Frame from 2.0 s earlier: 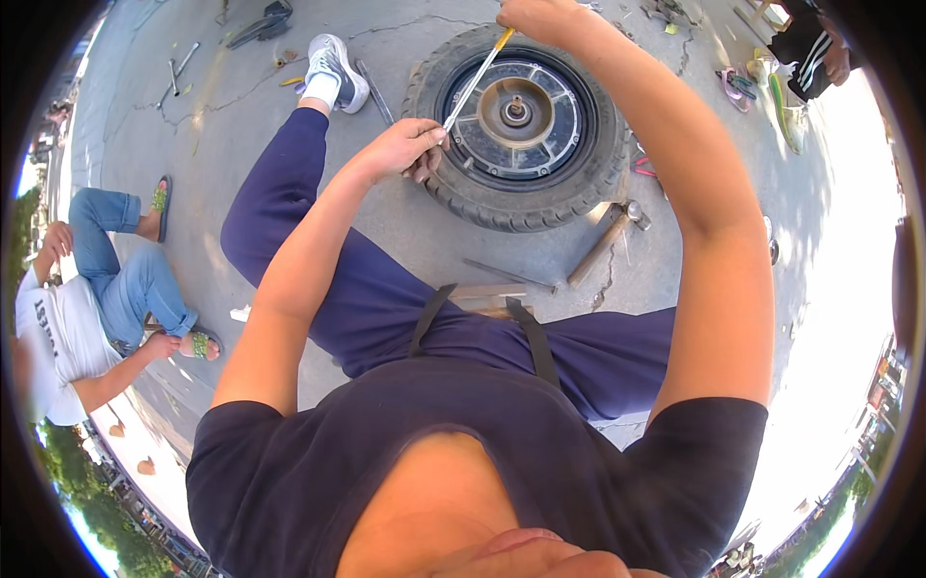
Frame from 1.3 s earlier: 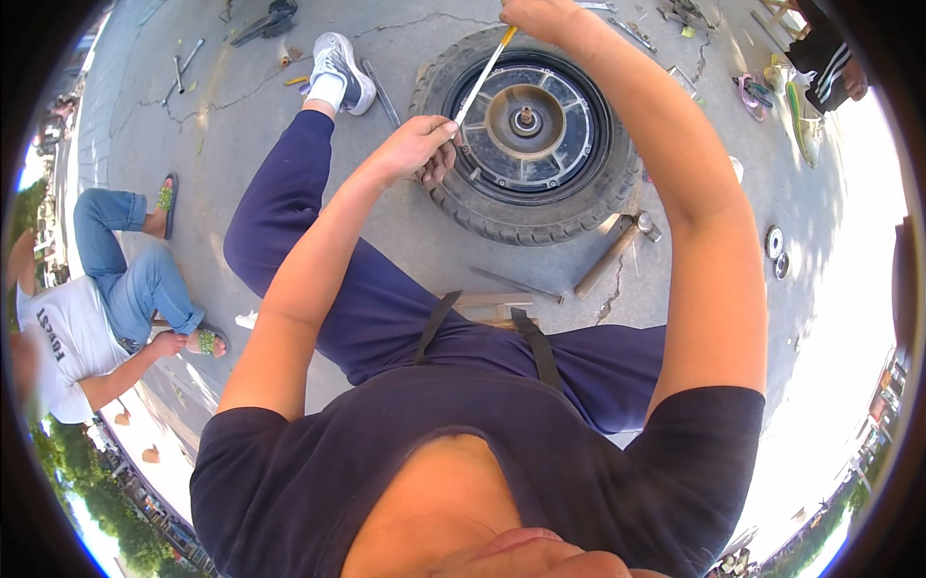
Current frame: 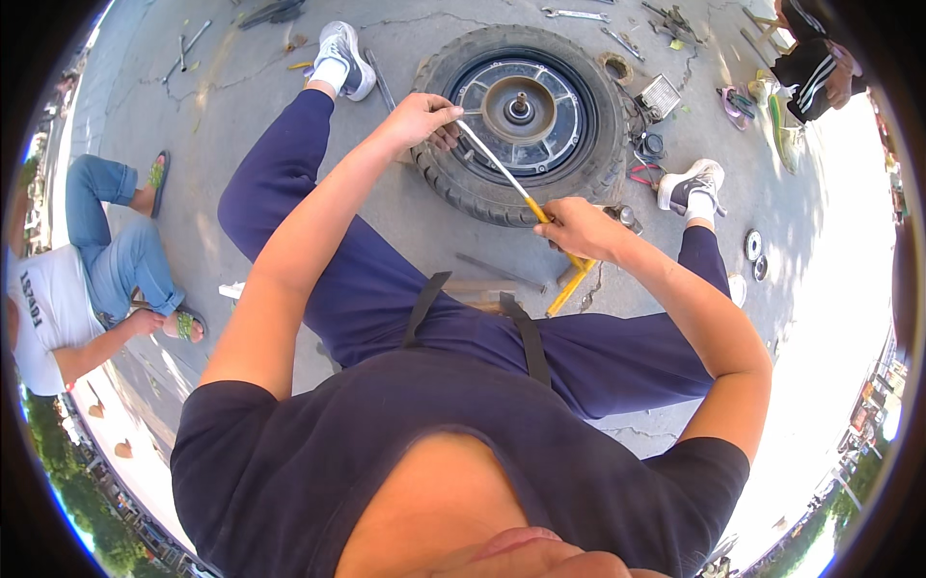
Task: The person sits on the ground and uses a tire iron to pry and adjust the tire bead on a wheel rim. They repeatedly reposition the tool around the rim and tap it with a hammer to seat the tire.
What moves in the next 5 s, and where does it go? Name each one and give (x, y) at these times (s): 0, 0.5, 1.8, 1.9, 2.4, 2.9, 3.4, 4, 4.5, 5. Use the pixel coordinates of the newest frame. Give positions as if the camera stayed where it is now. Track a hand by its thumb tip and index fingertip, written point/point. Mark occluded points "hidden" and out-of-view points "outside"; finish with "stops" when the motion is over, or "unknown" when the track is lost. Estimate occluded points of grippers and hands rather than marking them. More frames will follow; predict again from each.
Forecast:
yellow T-handle socket wrench: (527, 198) (425, 214) (351, 95) (344, 99) (339, 100) (374, 84) (491, 29) (548, 71) (564, 149) (522, 194)
left hand: (461, 108)/(459, 118) (466, 102)/(455, 106) (458, 130)/(457, 130) (458, 132)/(458, 131) (474, 135)/(476, 132) (503, 118)/(505, 116) (485, 124)/(491, 119) (464, 124)/(465, 110) (462, 115)/(458, 111) (493, 152)/(530, 166)
right hand: (536, 228)/(551, 232) (403, 239)/(408, 248) (339, 83)/(332, 86) (339, 90)/(330, 93) (326, 101)/(345, 111) (315, 80)/(316, 74) outside (601, 31)/(614, 46) (635, 164)/(624, 176) (581, 250)/(557, 254)

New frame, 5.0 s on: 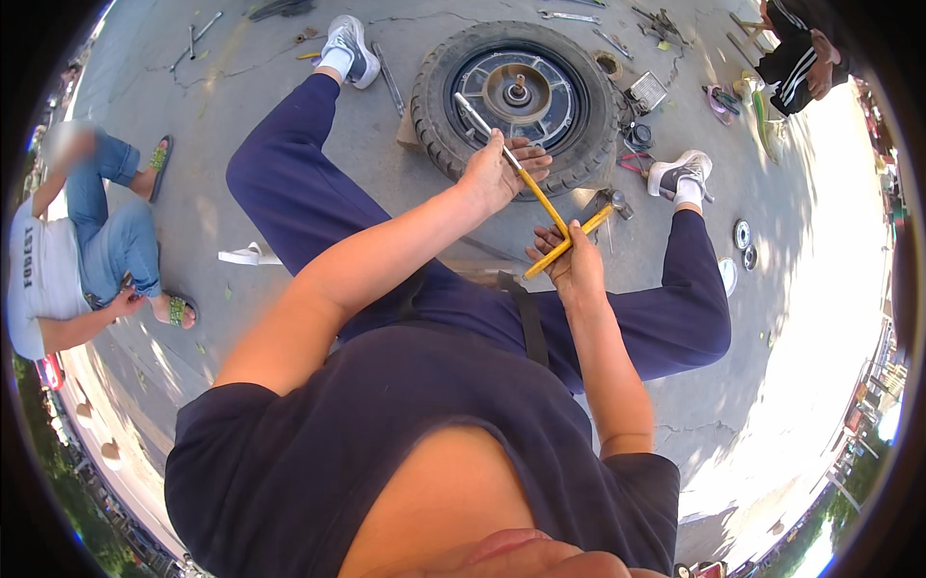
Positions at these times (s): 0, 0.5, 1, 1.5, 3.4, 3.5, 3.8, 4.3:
yellow T-handle socket wrench: (518, 169) (511, 174) (434, 176) (361, 127) (528, 58) (532, 65) (556, 92) (557, 155)
left hand: (492, 130)/(526, 143) (502, 156)/(527, 182) (439, 164)/(439, 201) (367, 143)/(340, 152) (539, 36)/(553, 32) (533, 33)/(548, 25) (445, 62)/(441, 65) (433, 86)/(437, 93)
right hand: (575, 222)/(552, 226) (560, 229)/(534, 238) (586, 175)/(569, 192) (579, 147)/(566, 158) (567, 37)/(569, 35) (571, 43)/(576, 40) (604, 93)/(614, 89) (593, 192)/(609, 191)

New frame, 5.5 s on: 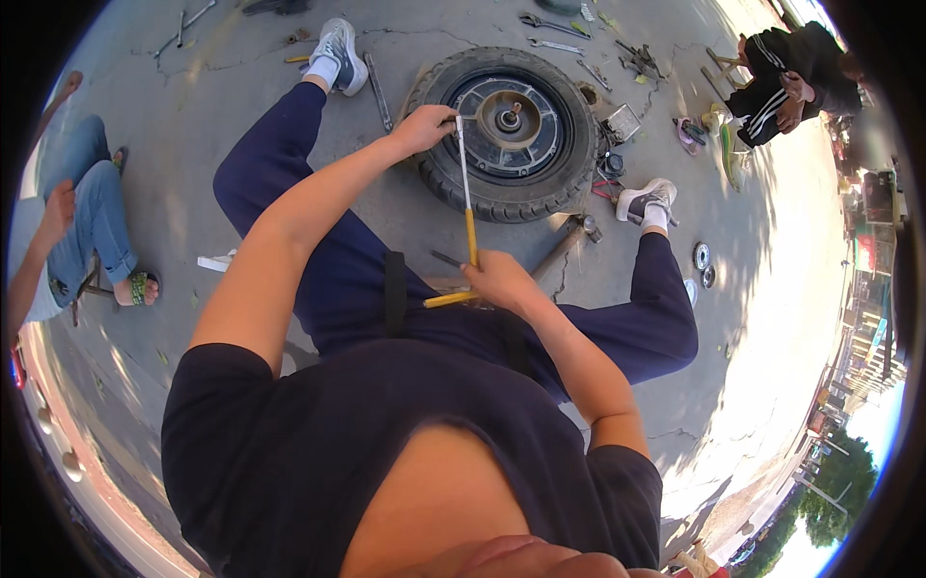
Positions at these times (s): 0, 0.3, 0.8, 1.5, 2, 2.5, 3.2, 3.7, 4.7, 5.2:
yellow T-handle socket wrench: (469, 211) (495, 194) (595, 118) (606, 92) (601, 68) (563, 25) (589, 143) (489, 129) (447, 41) (392, 28)
left hand: (451, 125)/(458, 120) (450, 108)/(457, 103) (514, 70)/(509, 69) (534, 78)/(527, 76) (532, 81)/(525, 80) (533, 88)/(523, 88) (534, 83)/(529, 79) (533, 83)/(522, 88) (517, 74)/(510, 70) (524, 70)/(529, 73)
right hand: (462, 264)/(478, 273) (510, 248)/(526, 249) (630, 151)/(633, 151) (648, 105)/(645, 108) (635, 69)/(632, 68) (572, 5)/(573, 5) (610, 179)/(615, 178) (457, 159)/(455, 168) (485, 40)/(485, 50) (384, 44)/(387, 36)

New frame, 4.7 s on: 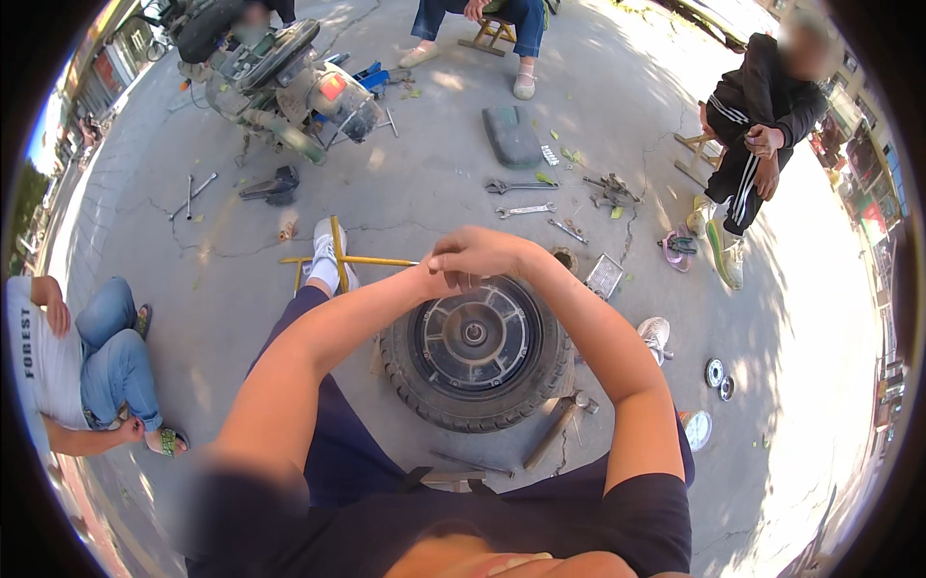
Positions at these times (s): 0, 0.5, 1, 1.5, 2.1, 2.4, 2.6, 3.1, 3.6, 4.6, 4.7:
yellow T-handle socket wrench: (405, 263) (355, 254) (376, 232) (522, 202) (580, 255) (578, 305) (558, 335) (495, 365) (499, 383) (503, 379) (509, 381)
left hand: (483, 276)/(478, 271) (482, 282)/(490, 281) (493, 275)/(501, 264) (504, 265)/(510, 239) (517, 241)/(513, 261) (528, 248)/(516, 262) (529, 250)/(516, 253) (448, 402)/(457, 386) (497, 444)/(494, 399) (493, 449)/(502, 411) (496, 451)/(505, 414)
right hand: (431, 269)/(438, 273) (355, 265)/(355, 256) (365, 230)/(369, 230) (526, 153)/(529, 152) (626, 234)/(635, 245) (634, 318)/(624, 330) (606, 372)/(590, 381) (500, 424)/(478, 419) (511, 432)/(490, 429) (768, 445)/(695, 459) (713, 361)/(643, 372)

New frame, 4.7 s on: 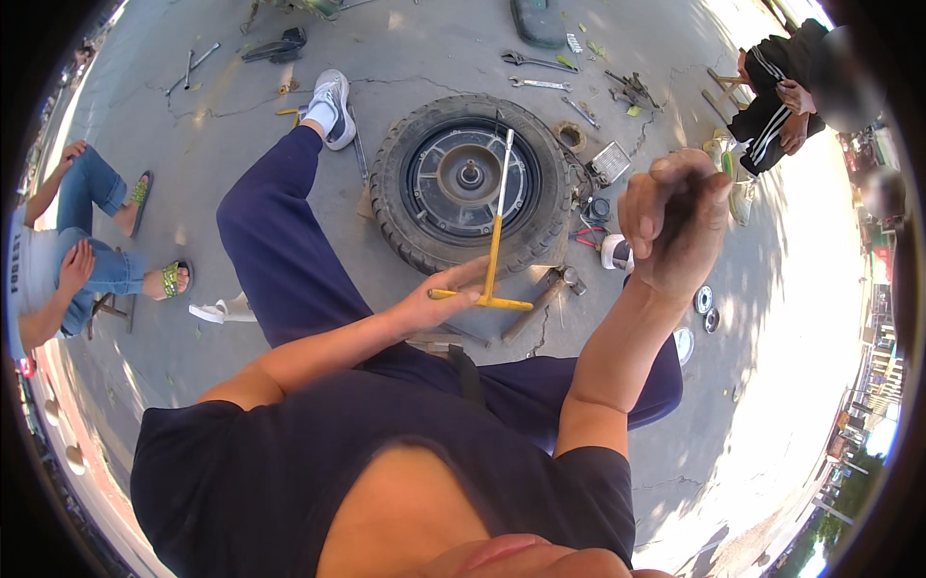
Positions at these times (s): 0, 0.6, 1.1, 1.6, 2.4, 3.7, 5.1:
yellow T-handle socket wrench: (498, 221) (538, 212) (546, 206) (539, 196) (456, 195) (459, 53) (572, 168)
left hand: (475, 295)/(489, 259) (546, 298)/(544, 253) (567, 290)/(555, 242) (554, 276)/(549, 237) (396, 225)/(421, 221) (480, 13)/(455, 20) (611, 249)/(621, 247)
right hand: (729, 181)/(655, 171) (522, 162)/(526, 158) (526, 159)/(528, 154) (519, 137)/(528, 137) (493, 107)/(496, 116) (489, 103)/(484, 130) (489, 140)/(489, 138)

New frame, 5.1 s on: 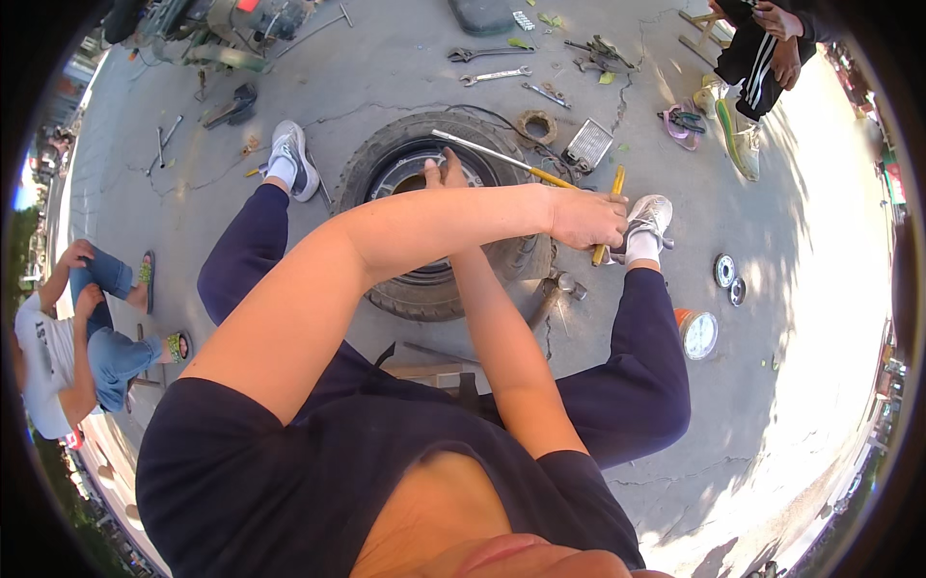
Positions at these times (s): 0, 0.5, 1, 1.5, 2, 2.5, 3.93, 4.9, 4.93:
yellow T-handle socket wrench: (530, 169) (532, 175) (512, 202) (474, 225) (484, 232) (544, 229) (429, 252) (315, 235) (310, 237)
left hand: (594, 251)/(605, 246) (608, 261)/(617, 242) (562, 306)/(558, 296) (496, 310)/(480, 261) (501, 304)/(490, 258) (530, 336)/(522, 282) (452, 156)/(437, 130) (445, 140)/(438, 135) (455, 133)/(445, 137)
right hand: (430, 165)/(435, 159) (609, 202)/(595, 188) (597, 248)/(583, 234) (544, 303)/(535, 287) (545, 281)/(540, 273) (497, 177)/(495, 162) (421, 182)/(419, 188) (318, 230)/(308, 239) (318, 223)/(306, 231)

